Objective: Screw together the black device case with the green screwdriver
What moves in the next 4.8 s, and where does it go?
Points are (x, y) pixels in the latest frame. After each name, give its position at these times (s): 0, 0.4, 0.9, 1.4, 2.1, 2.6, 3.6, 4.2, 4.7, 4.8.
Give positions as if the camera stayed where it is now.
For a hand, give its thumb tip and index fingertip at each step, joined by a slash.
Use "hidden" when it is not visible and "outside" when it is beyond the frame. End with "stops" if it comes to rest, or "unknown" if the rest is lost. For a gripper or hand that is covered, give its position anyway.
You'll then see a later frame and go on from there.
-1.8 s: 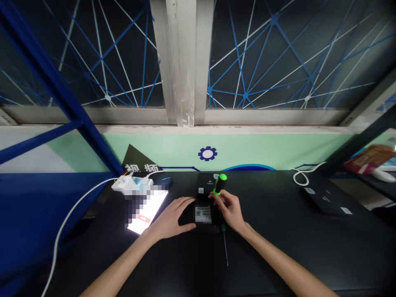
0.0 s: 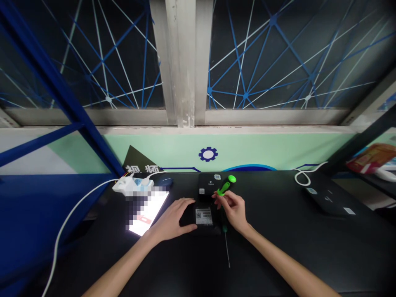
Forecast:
bright green and black screwdriver: (225, 188) (238, 200) (237, 204) (240, 201) (232, 211) (233, 208) (235, 202) stops
black device case with large white label: (204, 219) (204, 219) (204, 219) (202, 225) (202, 226) (202, 224) (201, 236) (199, 234) stops
left hand: (196, 227)/(197, 202) (193, 222)/(195, 202) (193, 221)/(196, 203) (191, 218)/(189, 213) (191, 219)/(189, 212) (192, 215)/(192, 206) (190, 221)/(181, 220) (191, 224)/(190, 214) (190, 220)/(188, 212) (190, 220)/(188, 212)
right hand: (219, 196)/(215, 196) (222, 195)/(219, 196) (223, 194)/(220, 204) (226, 191)/(228, 207) (216, 204)/(218, 213) (219, 202)/(217, 213) (222, 197)/(220, 205) (223, 196)/(222, 206) (227, 193)/(228, 206) (225, 195)/(228, 208)

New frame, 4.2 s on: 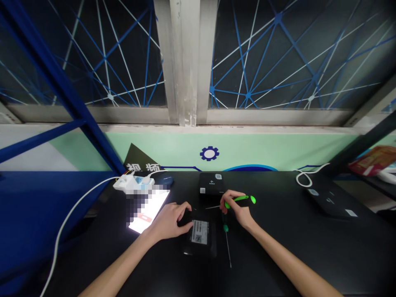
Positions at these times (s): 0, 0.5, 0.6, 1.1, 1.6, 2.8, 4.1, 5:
bright green and black screwdriver: (236, 202) (240, 202) (239, 202) (224, 197) (217, 204) (211, 196) stops
right hand: (224, 195)/(224, 205) (228, 193)/(229, 206) (227, 194)/(229, 207) (208, 194)/(216, 207) (202, 206)/(210, 209) (208, 206)/(208, 200) stops

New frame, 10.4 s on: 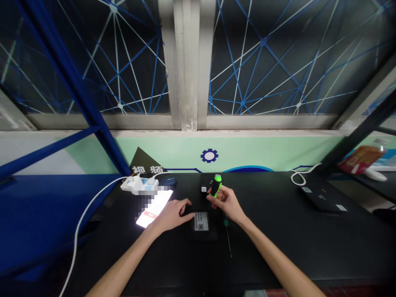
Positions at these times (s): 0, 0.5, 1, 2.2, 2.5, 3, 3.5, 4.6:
bright green and black screwdriver: (215, 188) (214, 188) (213, 190) (216, 187) (224, 194) (223, 196) (221, 198) (226, 195)
left hand: (194, 214)/(191, 208) (194, 213)/(191, 208) (194, 214)/(191, 208) (194, 214)/(191, 208) (194, 214)/(191, 208) (193, 213)/(193, 196) (194, 213)/(196, 203) (194, 215)/(189, 210)
right hand: (207, 199)/(209, 194) (209, 198)/(210, 195) (207, 200)/(211, 195) (214, 193)/(209, 189) (214, 192)/(212, 195) (218, 190)/(215, 197) (214, 194)/(212, 201) (221, 188)/(220, 197)

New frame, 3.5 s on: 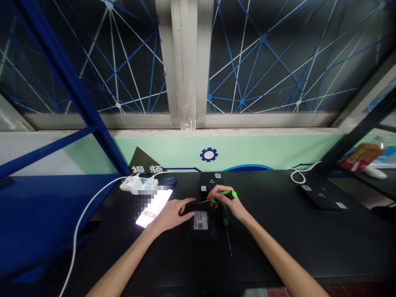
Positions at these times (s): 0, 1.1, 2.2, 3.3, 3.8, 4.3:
bright green and black screwdriver: (220, 197) (226, 195) (232, 197) (219, 195) (213, 198) (216, 195)
left hand: (193, 212)/(195, 202) (194, 215)/(189, 210) (195, 220)/(192, 209) stops
right hand: (213, 194)/(211, 201) (221, 187)/(219, 196) (225, 185)/(228, 200) (206, 195)/(213, 202) (206, 209)/(211, 208) (209, 209)/(213, 206)

